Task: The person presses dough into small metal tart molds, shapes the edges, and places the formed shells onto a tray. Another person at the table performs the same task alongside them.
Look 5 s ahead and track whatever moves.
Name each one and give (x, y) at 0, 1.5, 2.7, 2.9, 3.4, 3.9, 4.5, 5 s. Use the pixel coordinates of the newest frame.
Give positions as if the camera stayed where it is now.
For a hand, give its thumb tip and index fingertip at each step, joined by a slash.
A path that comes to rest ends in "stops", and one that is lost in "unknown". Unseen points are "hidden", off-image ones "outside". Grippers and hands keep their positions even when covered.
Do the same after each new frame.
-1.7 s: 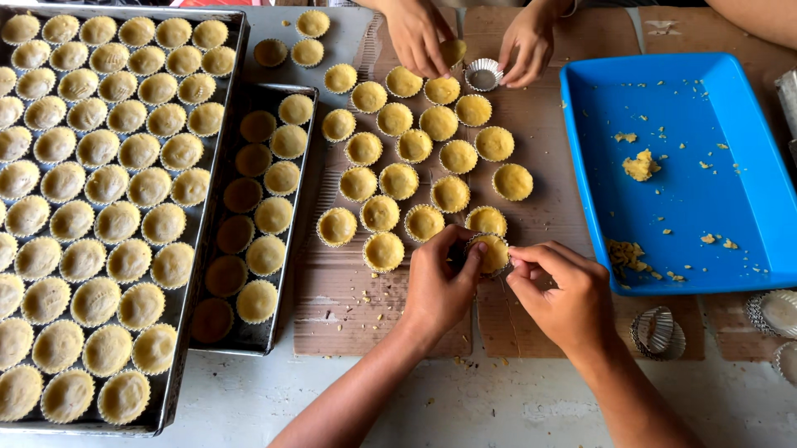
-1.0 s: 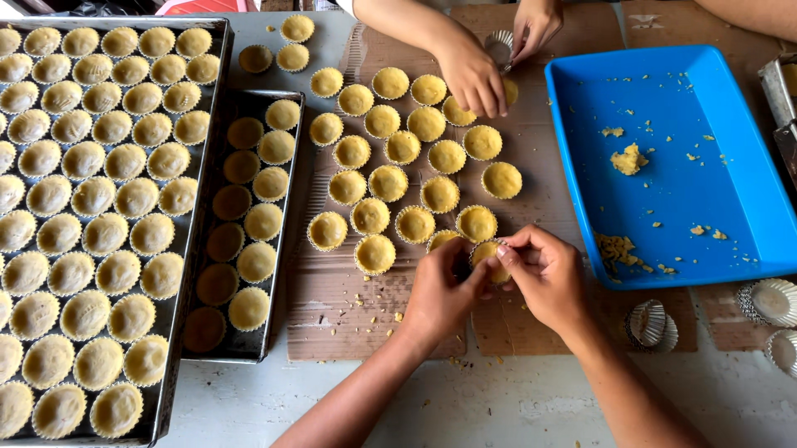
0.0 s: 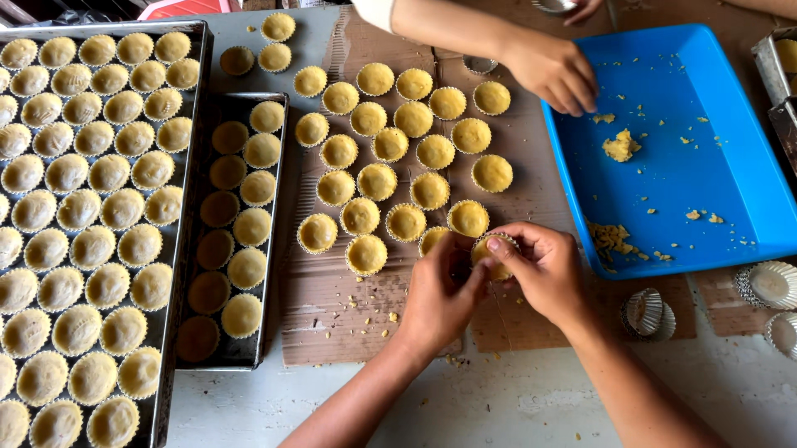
dough-lined fluted tart mold: (494, 255) (491, 268) (492, 265) (491, 265) (491, 271) (493, 262) (493, 265) (491, 272)
left hand: (488, 264)/(484, 254) (478, 265)/(476, 263) (484, 264)/(483, 257) (485, 265)/(482, 249) (479, 261)/(480, 258) (487, 264)/(477, 237) (486, 261)/(483, 255) (482, 267)/(481, 263)
right hand: (489, 240)/(486, 238) (481, 255)/(477, 245) (488, 250)/(485, 244) (490, 252)/(489, 243) (486, 258)/(480, 244) (494, 251)/(492, 243) (491, 249)/(486, 245) (483, 266)/(481, 248)

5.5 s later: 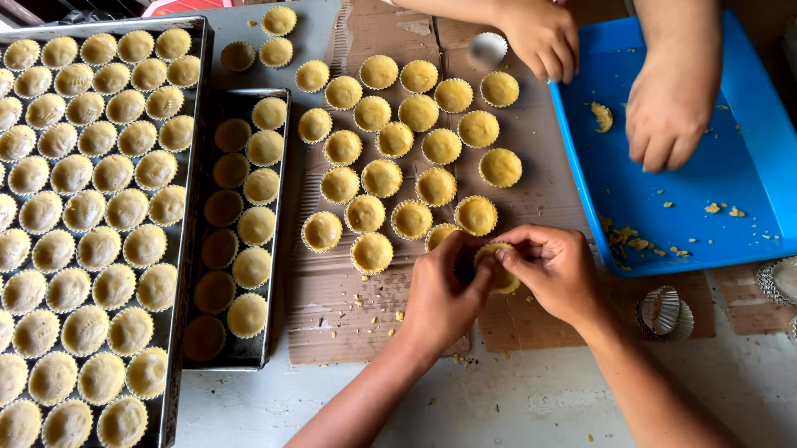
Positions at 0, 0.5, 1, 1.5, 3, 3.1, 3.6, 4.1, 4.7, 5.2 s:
dough-lined fluted tart mold: (498, 268) (494, 267) (484, 262) (485, 264) (494, 266) (490, 268) (478, 251) (478, 245) (484, 250) (489, 257)
left hand: (487, 264)/(486, 251) (483, 264)/(481, 251) (477, 255)/(474, 243) (480, 246)/(477, 244) (485, 250)/(484, 246) (485, 255)/(482, 250) (467, 243)/(465, 224) (463, 239)/(463, 239) (476, 242)/(475, 241) (485, 245)/(486, 243)
right hand: (498, 253)/(490, 243) (499, 249)/(488, 241) (497, 259)/(482, 234) (493, 255)/(477, 234) (494, 252)/(491, 240) (484, 262)/(481, 240) (487, 288)/(478, 214) (476, 272)/(488, 213) (511, 230)/(508, 227) (503, 239)/(499, 239)

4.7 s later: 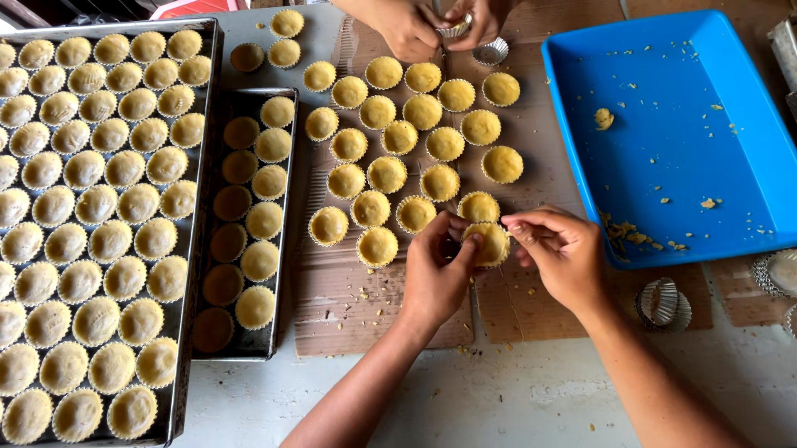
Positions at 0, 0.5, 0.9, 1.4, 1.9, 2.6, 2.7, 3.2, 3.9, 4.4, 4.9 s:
dough-lined fluted tart mold: (486, 244) (491, 251) (496, 254) (497, 254) (499, 254) (496, 249) (496, 250) (492, 251) (494, 253) stops
left hand: (478, 236)/(477, 235) (487, 239)/(488, 238) (488, 243)/(489, 240) (491, 239)/(495, 237) (497, 245)/(489, 239) (488, 252)/(485, 243) (498, 258)/(488, 243) (490, 259)/(486, 234) (485, 252)/(495, 229) (488, 255)/(482, 250) (491, 252)/(487, 241)
right hand: (512, 224)/(509, 222) (505, 233)/(501, 233) (499, 249)/(501, 235) (495, 259)/(497, 218) (499, 244)/(496, 232) (498, 243)/(486, 233) (499, 244)/(485, 230) (501, 244)/(478, 229) (497, 244)/(487, 235) (495, 242)/(486, 234) (499, 240)/(493, 228)

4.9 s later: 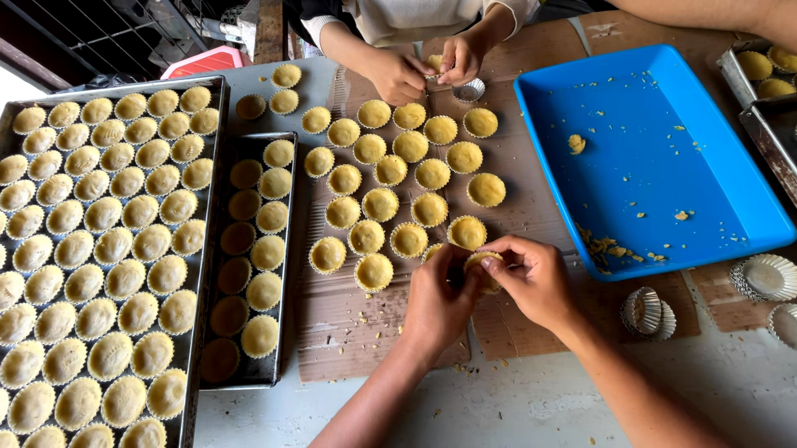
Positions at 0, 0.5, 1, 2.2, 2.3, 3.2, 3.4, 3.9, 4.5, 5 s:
left hand: (477, 271)/(473, 261) (477, 276)/(476, 266) (478, 274)/(474, 259) (492, 289)/(486, 244) (491, 288)/(487, 242) (484, 283)/(483, 242) (483, 283)/(482, 241) (484, 291)/(488, 245) stops
right hand: (485, 259)/(478, 248) (482, 265)/(478, 254) (481, 259)/(478, 247) (477, 266)/(474, 244) (478, 264)/(474, 243) (479, 269)/(473, 243) (478, 272)/(472, 243) (478, 281)/(473, 252) (469, 274)/(463, 257) (472, 280)/(466, 260)

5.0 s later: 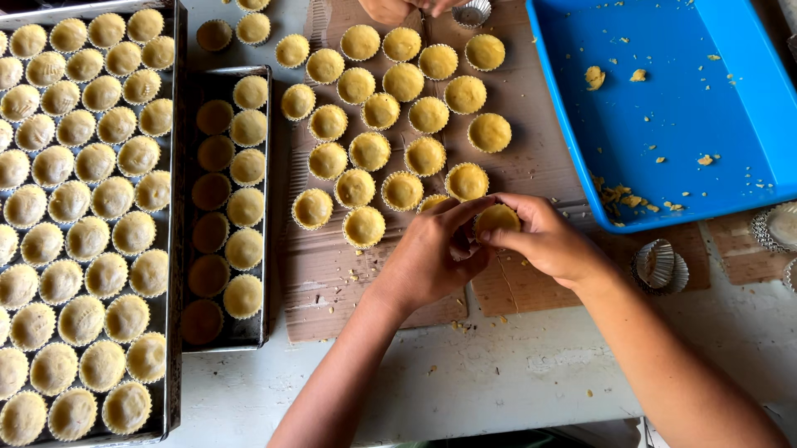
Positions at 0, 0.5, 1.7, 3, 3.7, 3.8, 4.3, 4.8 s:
dough-lined fluted tart mold: (497, 225) (492, 225) (483, 232) stops
left hand: (484, 247)/(494, 196) (472, 223)/(472, 194) (465, 219)/(467, 218) (477, 229)/(474, 217) stops
right hand: (473, 236)/(467, 214) (487, 224)/(471, 205) (482, 229)/(466, 201) (482, 214)/(481, 213) (486, 215)/(481, 208) (489, 212)/(484, 203) (486, 212)/(482, 205) (483, 214)/(479, 204)

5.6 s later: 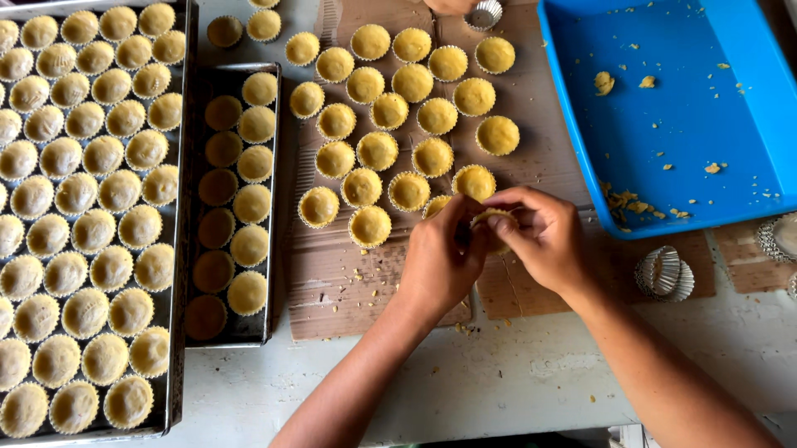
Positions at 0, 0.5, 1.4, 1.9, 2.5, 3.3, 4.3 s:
left hand: (481, 230)/(479, 215) (486, 232)/(480, 223) (519, 257)/(507, 204) (518, 256)/(507, 206) (514, 256)/(500, 208) (513, 265)/(503, 213) (506, 263)/(498, 216)
right hand: (491, 219)/(485, 203) (490, 217)/(482, 212) (492, 213)/(486, 206) (491, 215)/(485, 207) (482, 225)/(478, 208) (487, 235)/(477, 214) (494, 241)/(480, 211)

